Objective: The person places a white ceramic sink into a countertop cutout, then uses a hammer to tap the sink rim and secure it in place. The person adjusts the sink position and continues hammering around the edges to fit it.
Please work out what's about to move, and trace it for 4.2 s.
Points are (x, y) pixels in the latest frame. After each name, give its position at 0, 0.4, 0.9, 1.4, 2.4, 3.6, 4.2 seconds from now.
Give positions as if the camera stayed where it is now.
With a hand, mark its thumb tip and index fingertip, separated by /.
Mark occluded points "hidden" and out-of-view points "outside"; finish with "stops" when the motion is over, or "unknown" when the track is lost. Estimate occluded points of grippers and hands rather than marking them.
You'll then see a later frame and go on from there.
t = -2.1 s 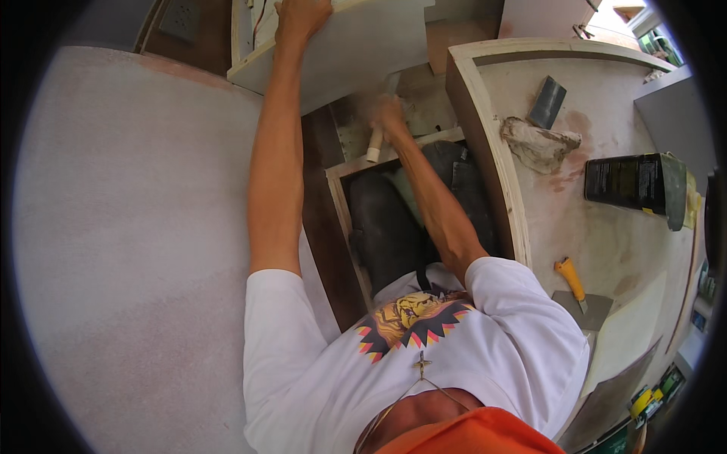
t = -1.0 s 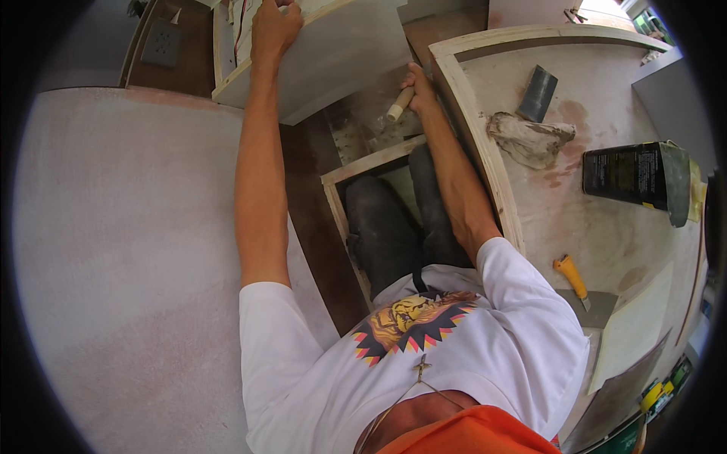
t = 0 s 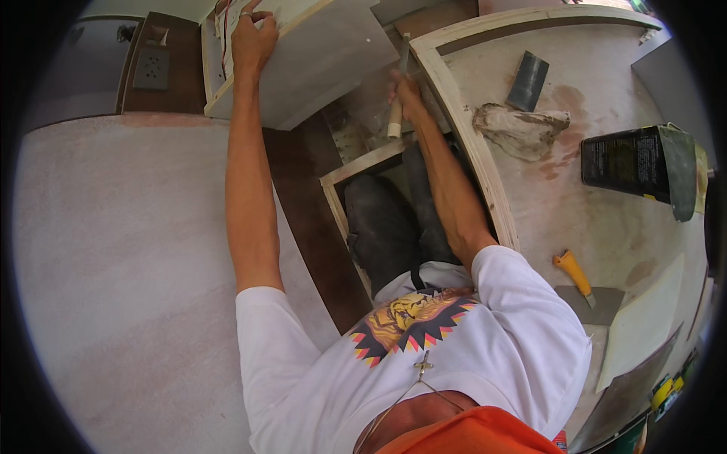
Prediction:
metal file with wooden handle: (401, 85) (401, 87) (393, 82) (388, 93) (401, 76) (393, 90) (400, 86)

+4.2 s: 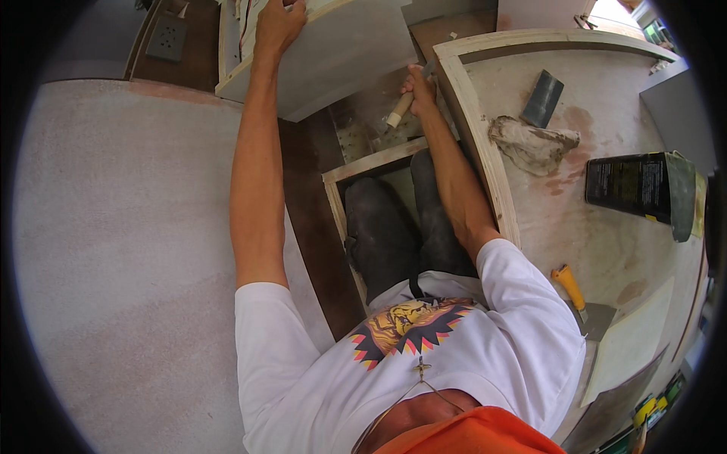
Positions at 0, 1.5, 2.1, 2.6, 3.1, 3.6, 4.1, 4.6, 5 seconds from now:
metal file with wooden handle: (413, 90) (424, 87) (412, 94) (414, 79) (425, 74) (380, 119) (370, 124) (377, 121) (372, 124)
right hand: (410, 66)/(412, 68) (420, 68)/(420, 64) (410, 75)/(422, 67) (406, 80)/(417, 61) (417, 68)/(424, 59) (377, 96)/(373, 99) (365, 103)/(363, 111) (372, 96)/(372, 103) (366, 99)/(365, 105)

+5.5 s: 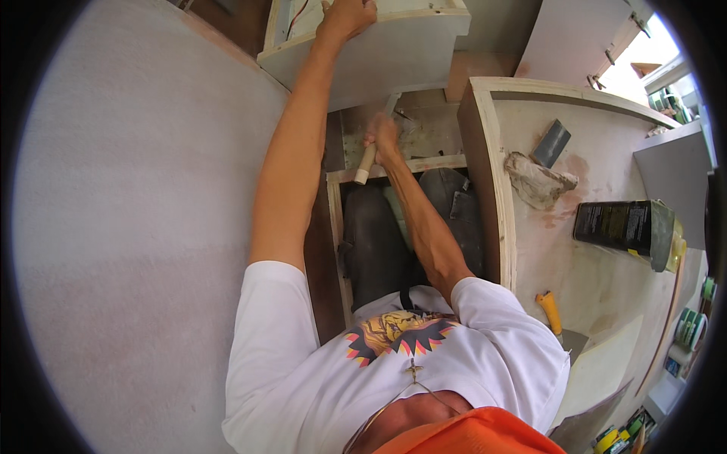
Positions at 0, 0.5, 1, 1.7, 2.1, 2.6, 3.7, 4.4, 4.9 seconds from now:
metal file with wooden handle: (377, 137) (358, 134) (359, 125) (335, 138) (333, 138) (390, 116) (355, 132) (337, 145) (327, 149)
right hand: (378, 108)/(375, 116) (367, 103)/(361, 112) (361, 99)/(357, 106) (341, 112)/(338, 118) (338, 114)/(336, 118) (395, 94)/(396, 95) (355, 107)/(354, 108) (342, 117)/(332, 126) (337, 113)/(329, 124)

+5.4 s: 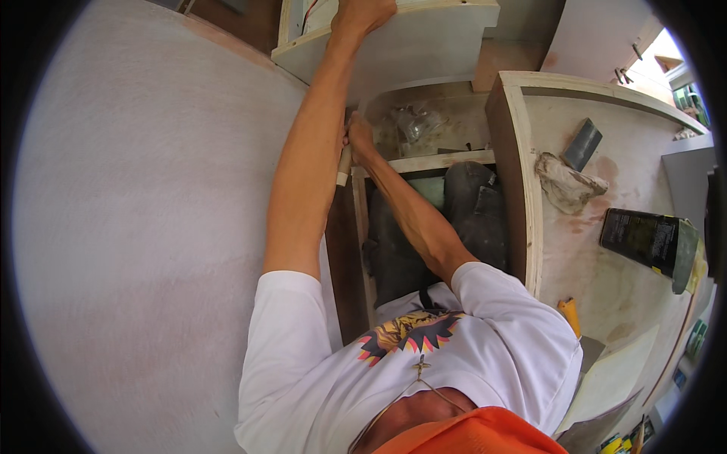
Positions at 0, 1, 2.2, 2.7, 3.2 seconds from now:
metal file with wooden handle: (349, 144) (343, 141) (418, 133) (421, 149) (405, 151)
right hand: (354, 112)/(348, 123) (348, 105)/(343, 115) (415, 118)/(408, 123) (411, 135)/(408, 136) (405, 139)/(405, 142)

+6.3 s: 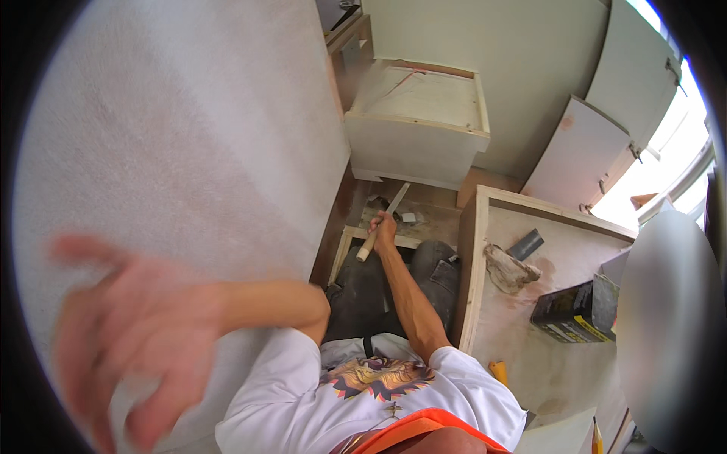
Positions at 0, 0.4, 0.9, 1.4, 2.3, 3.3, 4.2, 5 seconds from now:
metal file with wooden handle: (384, 220) (364, 202) (371, 198) (361, 207) (364, 198) (402, 250) (363, 241) (361, 217)
right hand: (386, 211)/(377, 213) (372, 187)/(367, 189) (375, 181)/(371, 184) (364, 188)/(361, 190) (365, 180)/(361, 184) (396, 245)/(392, 250) (359, 230)/(359, 231) (360, 205)/(362, 206)

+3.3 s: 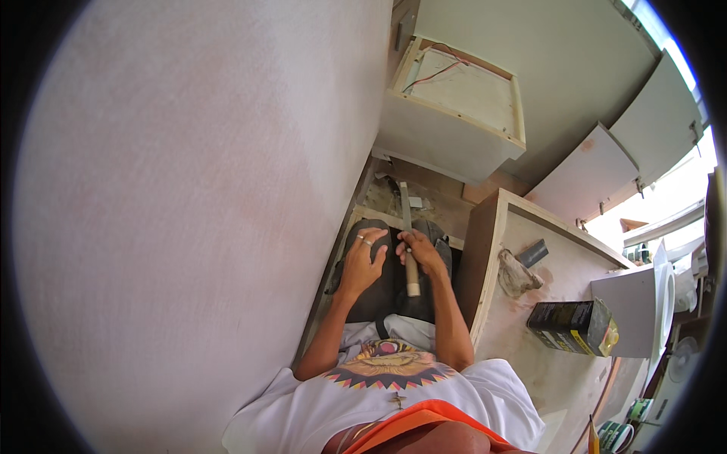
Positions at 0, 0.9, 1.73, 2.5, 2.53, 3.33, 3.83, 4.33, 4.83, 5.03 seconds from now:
metal file with wooden handle: (409, 238) (370, 225) (371, 200) (385, 234) (386, 231) (384, 232) (386, 233) (383, 227) (417, 227) (436, 220)
left hand: (383, 249)/(384, 232) (356, 261)/(353, 252) (365, 263)/(356, 241) (365, 265)/(368, 257) (364, 265)/(367, 257) (363, 263)/(367, 255) (363, 264)/(367, 256) (365, 249)/(370, 242) (401, 223)/(406, 220) (437, 191)/(434, 180)
right hand: (404, 233)/(399, 238) (367, 214)/(365, 214) (368, 185)/(369, 186) (442, 176)/(442, 174) (442, 176)/(442, 173) (444, 176)/(443, 176) (444, 179)/(444, 177) (402, 204)/(394, 191) (428, 234)/(428, 224) (441, 239)/(446, 232)

